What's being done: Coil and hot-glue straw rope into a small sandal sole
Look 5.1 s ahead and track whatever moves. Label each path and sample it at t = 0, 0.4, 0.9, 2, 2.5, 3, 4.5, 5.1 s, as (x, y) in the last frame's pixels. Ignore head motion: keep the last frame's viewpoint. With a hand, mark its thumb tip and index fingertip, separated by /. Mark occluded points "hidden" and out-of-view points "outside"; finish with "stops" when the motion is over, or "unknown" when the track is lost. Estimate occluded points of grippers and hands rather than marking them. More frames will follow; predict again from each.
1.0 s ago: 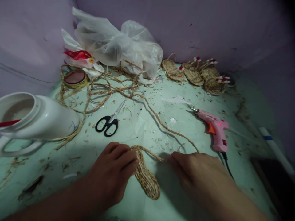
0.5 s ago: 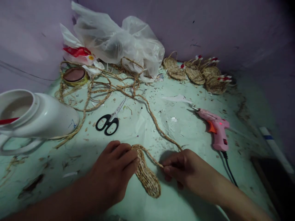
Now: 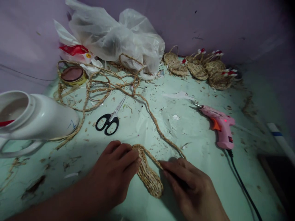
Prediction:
coiled straw sandal sole: (147, 172) (146, 172) (149, 171) (153, 170) (156, 171) (157, 171) (141, 164) (141, 163)
long braided straw rope: (141, 97) (142, 97) (148, 99) (152, 100) (151, 101) (152, 102) (145, 96) (145, 96)
left hand: (136, 165)/(142, 164) (142, 171)/(143, 164) (146, 171)/(145, 164) (149, 169)/(150, 161) (149, 169)/(153, 163) (150, 169)/(153, 163) (128, 143)/(128, 148) (130, 148)/(127, 154)
right hand: (166, 172)/(155, 165) (170, 182)/(151, 168) (167, 179)/(148, 165) (165, 173)/(151, 165) (175, 171)/(160, 167) (178, 173)/(162, 168) (154, 174)/(145, 173) (158, 175)/(144, 169)

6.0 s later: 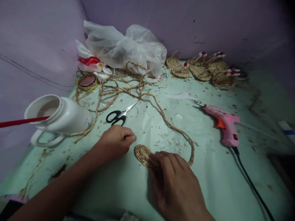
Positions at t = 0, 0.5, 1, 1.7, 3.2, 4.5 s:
coiled straw sandal sole: (147, 157) (151, 156) (159, 180) (161, 187) (151, 160) (161, 157)
left hand: (134, 137)/(128, 146) (155, 160)/(152, 154) (165, 191)/(158, 186) (158, 172)/(157, 178) (146, 165)/(149, 165) (149, 166)/(154, 166)
right hand: (156, 169)/(151, 159) (156, 165)/(163, 142) (165, 182)/(166, 187) (162, 168)/(159, 169) (160, 164)/(149, 159) (159, 173)/(147, 165)

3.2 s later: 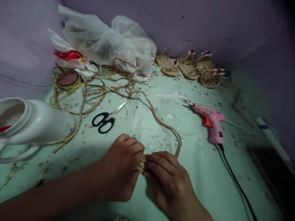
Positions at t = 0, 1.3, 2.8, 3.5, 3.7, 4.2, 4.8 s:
coiled straw sandal sole: (142, 165) (152, 161) (152, 166) (148, 168) (144, 166) (137, 167) (137, 166)
long braided straw rope: (141, 92) (141, 92) (141, 92) (144, 93) (144, 102) (134, 94) (132, 83)
left hand: (137, 171)/(140, 171) (140, 172)/(145, 171) (140, 173)/(144, 170) (137, 171)/(144, 166) (134, 168)/(142, 164) (128, 174)/(132, 169) (127, 173)/(132, 169)
right hand: (151, 170)/(139, 166) (150, 179)/(138, 170) (213, 163)/(211, 159) (183, 156)/(171, 155) (187, 150)/(180, 156) (162, 112)/(158, 110) (109, 73)/(112, 72)

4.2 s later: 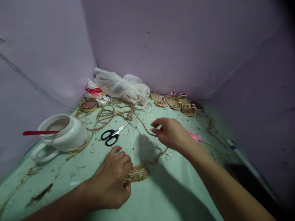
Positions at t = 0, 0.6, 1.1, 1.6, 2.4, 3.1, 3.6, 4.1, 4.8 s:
coiled straw sandal sole: (135, 174) (135, 173) (133, 153) (136, 157) (135, 158) (135, 157) (140, 168) (138, 161) (142, 165)
long braided straw rope: (136, 117) (136, 110) (205, 53) (168, 92) (131, 131) (158, 116) (178, 104) stops
pink hot glue gun: (195, 138) (195, 138) (195, 138) (195, 138) (195, 138) (195, 138) (194, 138) (222, 143) (188, 162)
left hand: (127, 180)/(131, 176) (126, 180)/(131, 175) (126, 158)/(129, 153) (129, 164)/(133, 160) (126, 165)/(131, 158) (129, 162)/(133, 157) (133, 171)/(138, 166) (132, 164)/(135, 161) (133, 167)/(139, 162)
right hand: (154, 130)/(152, 129) (122, 103)/(123, 103) (251, 7)/(234, 14) unknown

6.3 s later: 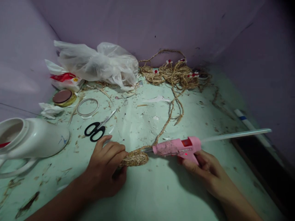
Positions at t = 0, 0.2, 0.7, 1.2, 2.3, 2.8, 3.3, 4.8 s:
coiled straw sandal sole: (133, 160) (132, 159) (129, 156) (128, 154) (128, 152) (129, 150) (130, 149) (132, 147)
left hand: (123, 163)/(129, 157) (122, 162)/(129, 156) (121, 160)/(126, 154) (122, 157)/(127, 151) (124, 155)/(127, 152) (125, 154)/(128, 151) (126, 154)/(128, 150) (129, 152)/(129, 148)
right hand: (181, 158)/(178, 160) (181, 158)/(179, 160) (184, 158)/(180, 159) (185, 159)/(180, 160) (184, 157)/(181, 156) (183, 159)/(174, 154) (182, 162)/(173, 156) (177, 162)/(176, 165)

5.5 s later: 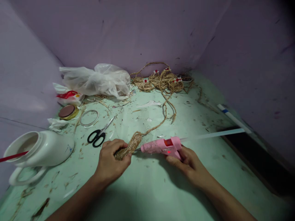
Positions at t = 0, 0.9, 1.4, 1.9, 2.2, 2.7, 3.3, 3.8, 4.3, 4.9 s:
coiled straw sandal sole: (130, 147) (128, 147) (126, 156) (127, 157) (125, 155) (126, 155) (126, 151) stops
long braided straw rope: (163, 84) (163, 84) (163, 84) (163, 84) (158, 84) (163, 94) stops
pink hot glue gun: (165, 147) (168, 146) (181, 128) (193, 112) stops
left hand: (128, 152)/(128, 149) (126, 151)/(127, 149) (123, 158)/(124, 153) (120, 163)/(123, 159) (119, 162)/(122, 156) (121, 160)/(122, 156) (120, 156)/(122, 152) (120, 156)/(123, 152) (121, 154)/(123, 153) (122, 154)/(124, 159)

